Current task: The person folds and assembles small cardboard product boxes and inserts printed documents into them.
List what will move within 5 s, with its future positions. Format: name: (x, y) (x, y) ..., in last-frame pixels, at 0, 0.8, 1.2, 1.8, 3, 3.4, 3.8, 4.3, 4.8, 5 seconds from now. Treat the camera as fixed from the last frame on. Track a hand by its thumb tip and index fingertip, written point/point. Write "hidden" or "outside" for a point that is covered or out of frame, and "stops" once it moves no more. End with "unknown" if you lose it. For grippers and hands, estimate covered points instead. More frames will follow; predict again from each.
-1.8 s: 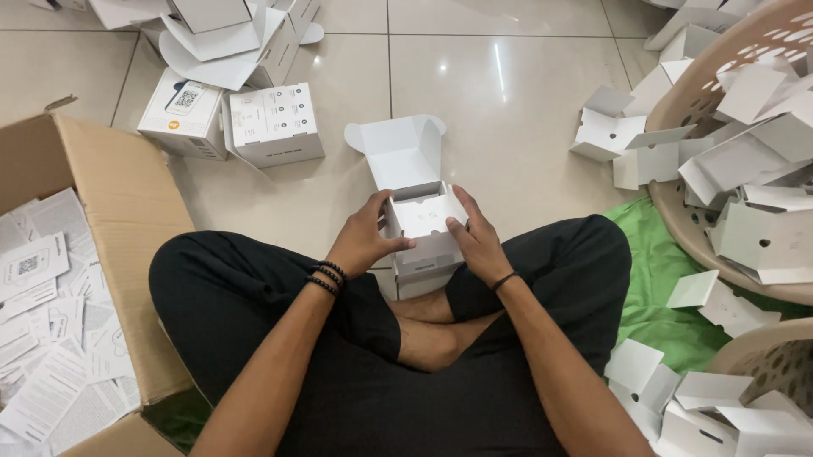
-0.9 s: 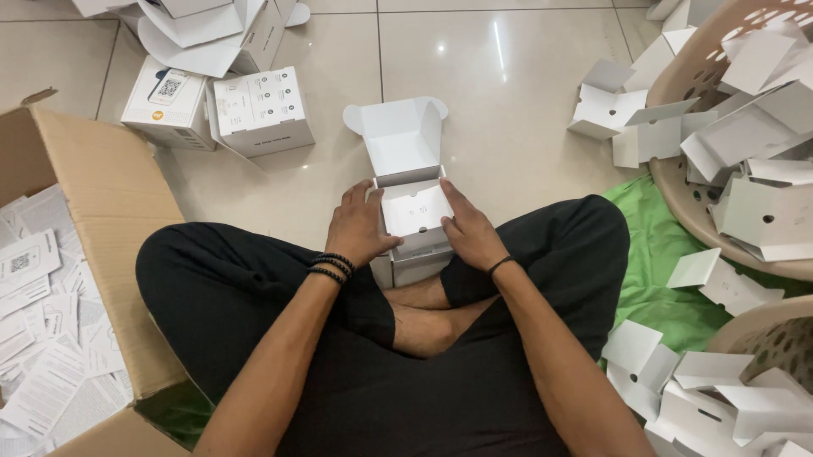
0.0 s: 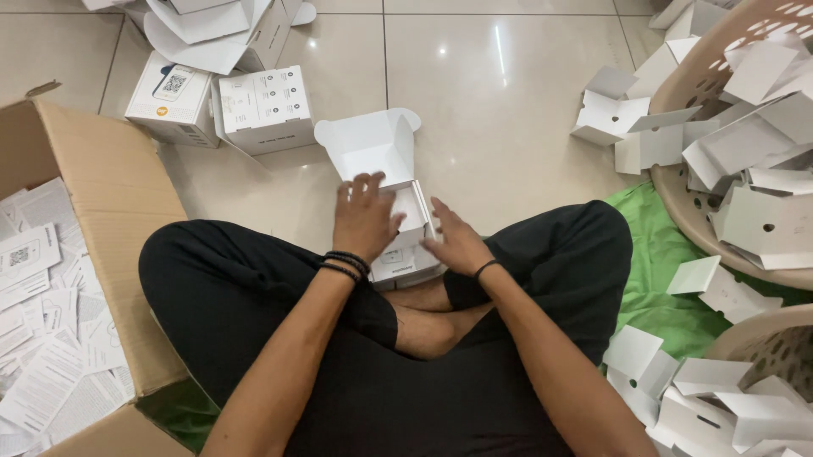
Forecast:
white product box with QR code lid: (398, 231) (398, 231) (395, 207) (400, 178) (413, 181) (415, 186) (419, 194) (437, 162) (430, 137) outside
left hand: (397, 213)/(384, 188) (309, 123)/(339, 113) (335, 139)/(356, 139) (373, 203)/(378, 177) (377, 157)/(369, 145) (373, 161)/(368, 141) (389, 179)/(382, 167) (384, 183)/(387, 152) (363, 200)/(365, 145) (361, 208)/(366, 151)
right hand: (425, 238)/(437, 192) (497, 96)/(446, 102) (484, 141)/(455, 136) (433, 209)/(427, 177) (462, 157)/(461, 141) (461, 159)/(459, 138) (443, 189)/(454, 159) (456, 194)/(456, 174) (428, 212)/(425, 193) (400, 97)/(410, 57)

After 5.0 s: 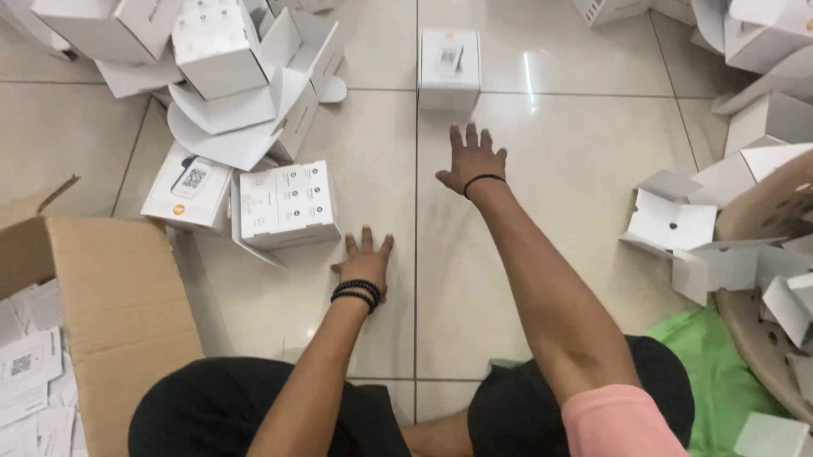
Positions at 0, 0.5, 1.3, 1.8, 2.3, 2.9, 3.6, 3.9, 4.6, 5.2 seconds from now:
white product box with QR code lid: (610, 10) (610, 10) (610, 10) (610, 10) (609, 20) (631, 53) (631, 53) (609, 85) (564, 196) (476, 287)
left hand: (381, 299)/(391, 234) (376, 301)/(387, 236) (566, 175)/(565, 156) (599, 69)/(599, 19) (576, 84)/(574, 34) (533, 204)/(522, 169) (518, 245)/(515, 203) (519, 220)/(511, 182) (480, 217)/(471, 207) (447, 254)/(457, 251)
right hand: (433, 184)/(446, 140) (467, 222)/(475, 188) (606, 164)/(614, 154) (541, 219)/(555, 207) (472, 249)/(477, 242) (569, 206)/(586, 186) (576, 143)/(601, 117) (570, 103)/(599, 66) (504, 236)/(516, 207) (481, 303)/(493, 249)

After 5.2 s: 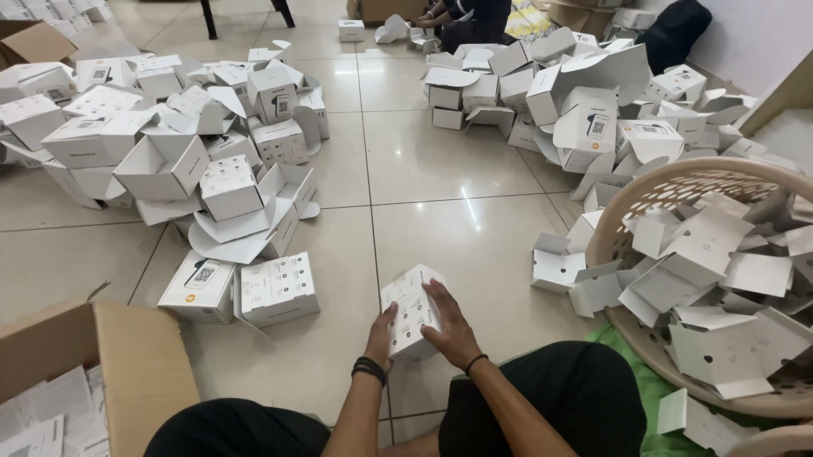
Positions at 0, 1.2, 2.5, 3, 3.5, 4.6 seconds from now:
white product box with QR code lid: (413, 312) (400, 343) (416, 336) (403, 341) (404, 332) (398, 330)
left hand: (394, 303)/(404, 305) (369, 312)/(367, 297) (414, 337)/(372, 307) (393, 351)/(364, 323) (408, 355)/(404, 346) (398, 357)/(405, 333)
right hand: (422, 331)/(424, 288) (417, 349)/(425, 300) (463, 286)/(451, 292) (443, 277)/(434, 289) (435, 214)/(429, 222) (418, 265)/(432, 235)

